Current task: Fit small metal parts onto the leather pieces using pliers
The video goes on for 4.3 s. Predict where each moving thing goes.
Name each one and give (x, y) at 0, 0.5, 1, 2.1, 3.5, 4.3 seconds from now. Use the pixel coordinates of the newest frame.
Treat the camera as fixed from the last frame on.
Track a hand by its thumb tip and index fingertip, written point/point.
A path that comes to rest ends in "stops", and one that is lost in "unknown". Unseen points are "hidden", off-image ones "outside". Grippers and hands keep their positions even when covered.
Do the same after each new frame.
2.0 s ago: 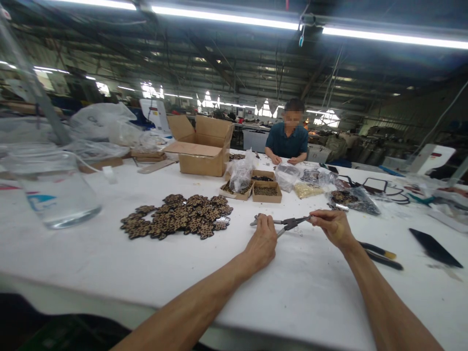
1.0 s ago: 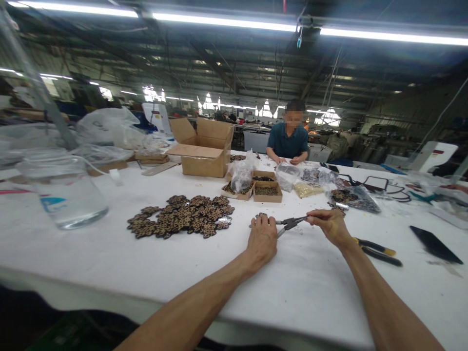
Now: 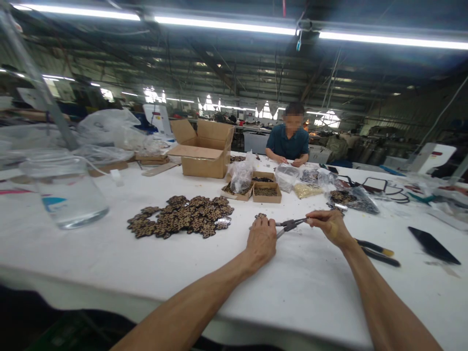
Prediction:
grey metal needle-nose pliers: (289, 225) (285, 228) (279, 220) (278, 220) (286, 222) (287, 224)
right hand: (309, 221)/(307, 218) (306, 227)/(305, 224) (310, 229)/(307, 224) (316, 228)/(316, 230) (307, 216)/(306, 215) (308, 219)/(307, 218)

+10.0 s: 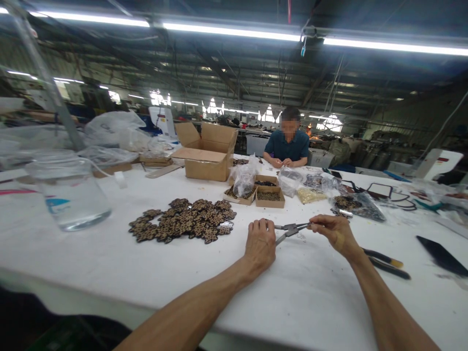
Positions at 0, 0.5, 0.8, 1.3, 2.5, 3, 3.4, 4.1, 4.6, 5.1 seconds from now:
grey metal needle-nose pliers: (291, 229) (291, 230) (291, 230) (292, 234) (285, 221) stops
right hand: (313, 227)/(312, 222) (312, 228)/(311, 223) (312, 228)/(311, 223) (310, 234)/(310, 231) (314, 236)/(310, 232) (313, 238)/(309, 231) (326, 226)/(323, 223) unknown

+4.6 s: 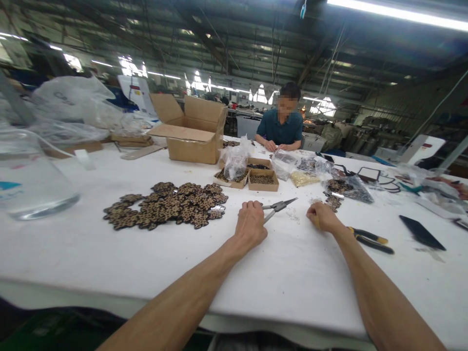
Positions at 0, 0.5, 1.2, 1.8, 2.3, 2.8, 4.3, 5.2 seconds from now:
grey metal needle-nose pliers: (279, 206) (279, 206) (282, 211) stops
left hand: (258, 228)/(261, 212) (257, 227)/(262, 212) (258, 234)/(266, 215) (260, 234)/(270, 216) (259, 234)/(268, 215) (259, 233)/(267, 215) (261, 233)/(265, 212) (262, 232)/(265, 209)
right hand: (311, 216)/(310, 219) (310, 213)/(309, 210) (308, 203)/(308, 200) (310, 208)/(307, 205) (305, 209)/(303, 203) (307, 206)/(304, 202) (306, 204)/(305, 200) (309, 207)/(307, 201)

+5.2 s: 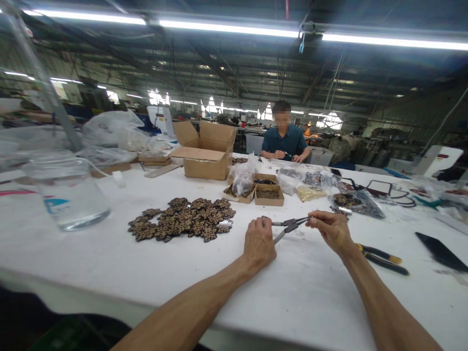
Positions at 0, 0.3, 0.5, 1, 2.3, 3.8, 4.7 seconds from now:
left hand: (268, 245)/(271, 223) (268, 245)/(271, 223) (268, 245)/(271, 223) (266, 241)/(272, 226) (263, 235)/(269, 224) (264, 242)/(270, 226) (269, 243)/(278, 225)
right hand: (312, 221)/(311, 215) (312, 222)/(311, 215) (313, 222)/(311, 215) (314, 222)/(312, 219) (328, 229)/(329, 235) (314, 218)/(314, 217) (316, 221)/(314, 218)

